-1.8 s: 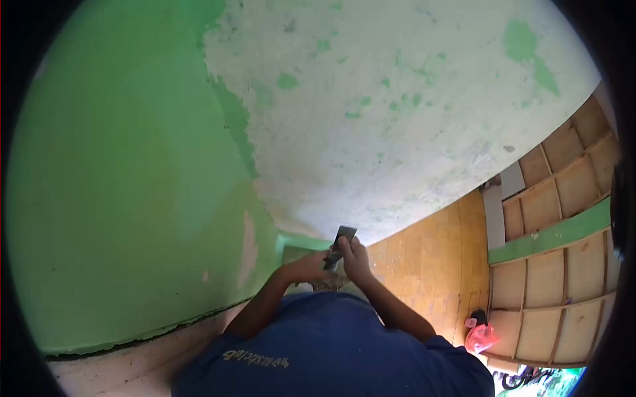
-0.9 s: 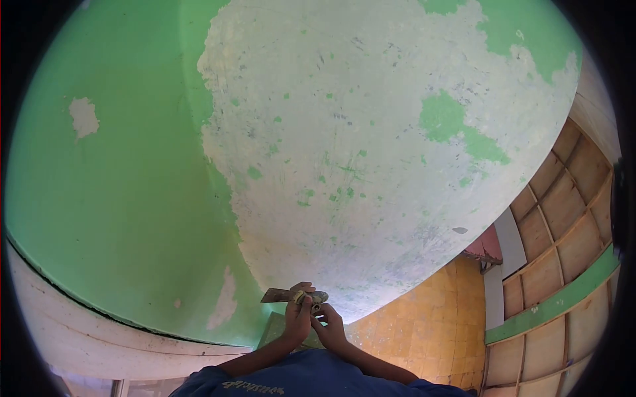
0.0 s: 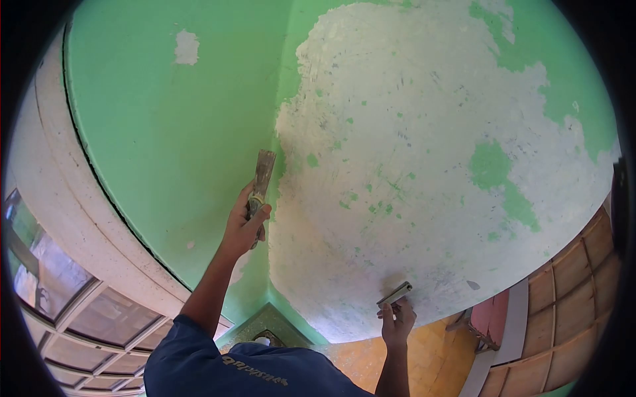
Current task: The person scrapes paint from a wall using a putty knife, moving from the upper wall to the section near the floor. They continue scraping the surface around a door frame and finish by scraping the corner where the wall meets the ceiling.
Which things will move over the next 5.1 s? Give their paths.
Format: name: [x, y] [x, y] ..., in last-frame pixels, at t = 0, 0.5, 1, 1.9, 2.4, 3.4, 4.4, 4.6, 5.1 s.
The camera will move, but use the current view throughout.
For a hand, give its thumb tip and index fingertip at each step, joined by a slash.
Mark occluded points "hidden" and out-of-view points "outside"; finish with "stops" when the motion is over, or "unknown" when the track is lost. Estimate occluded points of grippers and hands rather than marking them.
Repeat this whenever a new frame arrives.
putty knife with green and black handle: [257, 196] [269, 168] [276, 162] [286, 149] [290, 139] [319, 293] [330, 290] [329, 300] [408, 277]
metal scraper with hollow grey handle: [395, 295] [389, 296] [383, 311] [379, 311] [381, 309] [388, 296] [327, 272] [329, 279] [306, 265]
left hand: [266, 204]/[259, 182] [280, 178]/[271, 145] [287, 165]/[278, 138] [301, 151]/[292, 125] [305, 138]/[292, 114] [321, 312]/[322, 289] [331, 310]/[341, 281] [329, 316]/[340, 287] [297, 288]/[314, 275]
right hand: [385, 304]/[387, 303] [381, 307]/[385, 305] [378, 315]/[384, 310] [375, 318]/[381, 315] [375, 318]/[383, 313] [379, 308]/[386, 308] [303, 325]/[324, 314] [311, 318]/[329, 303] [396, 301]/[409, 287]

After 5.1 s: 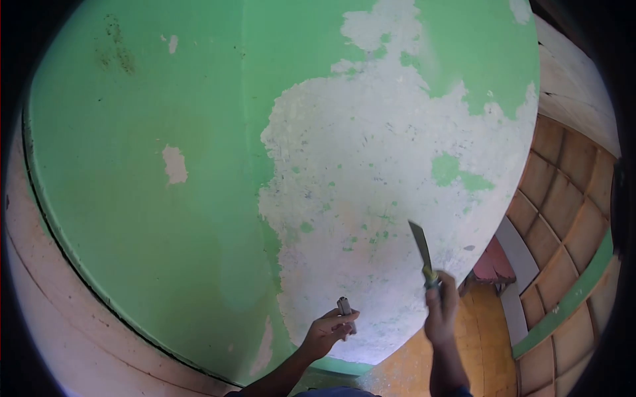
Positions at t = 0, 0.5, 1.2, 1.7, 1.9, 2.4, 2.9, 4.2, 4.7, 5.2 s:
putty knife with green and black handle: [428, 270] [433, 143] [381, 84] [375, 35] [405, 32] [392, 23] [380, 36] [422, 22] outside outside
metal scraper with hollow grey handle: [345, 309] [291, 300] [321, 328] [324, 324] [310, 322] [307, 318] [304, 316] [309, 313] [322, 312] [350, 315]
left hand: [349, 329]/[355, 312] [294, 309]/[301, 303] [320, 345]/[328, 339] [323, 347]/[331, 338] [310, 343]/[317, 335] [306, 338]/[314, 332] [303, 337]/[311, 330] [307, 325]/[310, 294] [321, 322]/[331, 308] [354, 320]/[361, 317]
right hand: [431, 288]/[432, 275] [455, 185]/[453, 145] [413, 111]/[405, 83] [397, 46]/[392, 33] [428, 42]/[423, 29] [408, 29]/[407, 22] [406, 45]/[405, 36] [444, 30]/[444, 19] outside [444, 2]/outside

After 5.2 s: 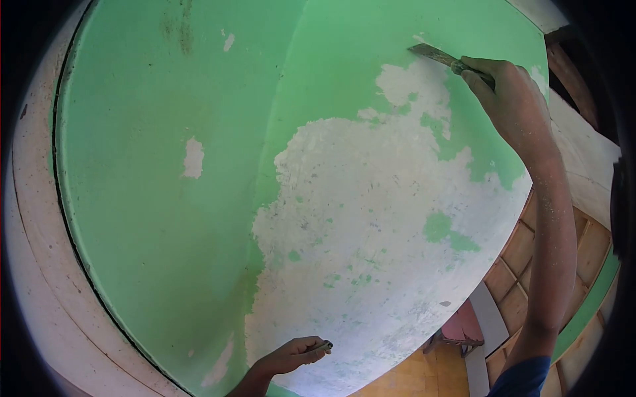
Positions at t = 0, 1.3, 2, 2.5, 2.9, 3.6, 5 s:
putty knife with green and black handle: [457, 66] [457, 56] [476, 62] [486, 71] hidden hidden [359, 387]
metal scraper with hollow grey handle: [320, 347] [354, 336] [353, 337] [353, 336] [353, 336] [351, 340] [371, 396]
left hand: [323, 353]/[330, 352] [362, 338]/[357, 346] [360, 337]/[357, 345] [359, 337]/[356, 345] [358, 336]/[357, 344] [343, 326]/[355, 346] [373, 381]/[370, 375]
right hand: [474, 76]/[472, 67] [480, 82]/[484, 86] [493, 77]/[493, 72] [502, 87]/[493, 82] [509, 118]/[503, 105] [455, 191]/[448, 178] [366, 394]/[356, 392]

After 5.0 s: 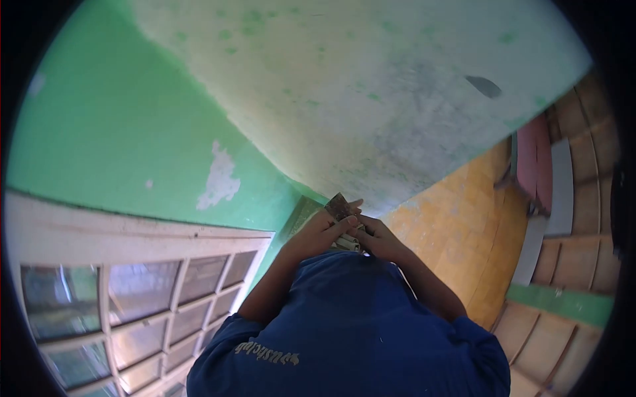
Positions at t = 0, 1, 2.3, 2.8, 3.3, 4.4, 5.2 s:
putty knife with green and black handle: [347, 217] [385, 261] [368, 264] [363, 273] [367, 294] [352, 234] [357, 223]
metal scraper with hollow grey handle: [346, 242] [317, 147] [334, 158] [338, 159] [326, 148] [300, 172] [292, 177]
left hand: [354, 217]/[361, 203] [332, 115]/[323, 137] [349, 131]/[341, 145] [355, 136]/[345, 148] [345, 126]/[334, 139] [290, 186]/[308, 157] [286, 194]/[296, 165]
right hand: [351, 233]/[343, 224] [384, 260]/[374, 268] [367, 263]/[357, 269] [362, 272]/[351, 277] [367, 290]/[358, 294] [354, 232]/[346, 238] [358, 221]/[354, 228]

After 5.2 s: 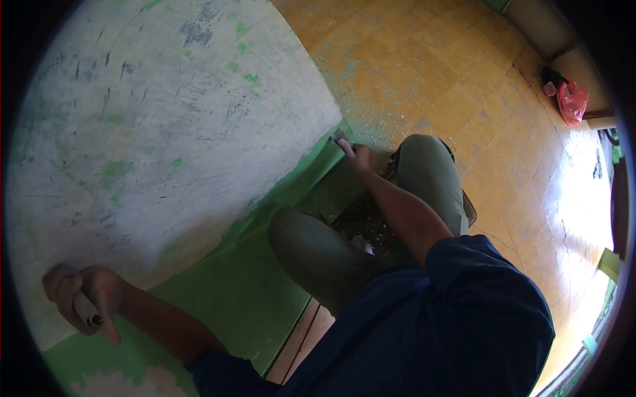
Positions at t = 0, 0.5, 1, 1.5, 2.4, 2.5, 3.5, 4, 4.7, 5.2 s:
metal scraper with hollow grey handle: [85, 310] [83, 303] [82, 301] [83, 300] [82, 295] [81, 295] [78, 290] [79, 288] [79, 288] [78, 296]
left hand: [122, 347]/[74, 280] [116, 339]/[72, 273] [114, 334]/[71, 273] [112, 335]/[72, 271] [110, 326]/[73, 264] [110, 329]/[74, 267] [98, 321]/[74, 263] [101, 323]/[74, 264] [100, 324]/[73, 264] [104, 331]/[71, 270]

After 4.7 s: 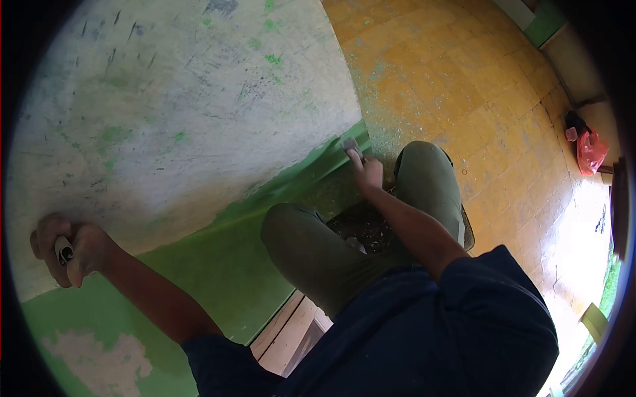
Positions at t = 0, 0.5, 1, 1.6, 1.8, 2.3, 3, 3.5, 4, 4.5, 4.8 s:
putty knife with green and black handle: [355, 153] [365, 158] [378, 170] [471, 263] [447, 333] hidden hidden hidden hidden hidden outside
metal scraper with hollow grey handle: [64, 250] [62, 258] hidden [279, 383] [307, 380] outside hidden hidden hidden hidden hidden
right hand: [349, 152]/[359, 165] [361, 154]/[368, 168] [376, 166]/[377, 185] [473, 265]/[460, 253] [435, 389]/[422, 333] unknown

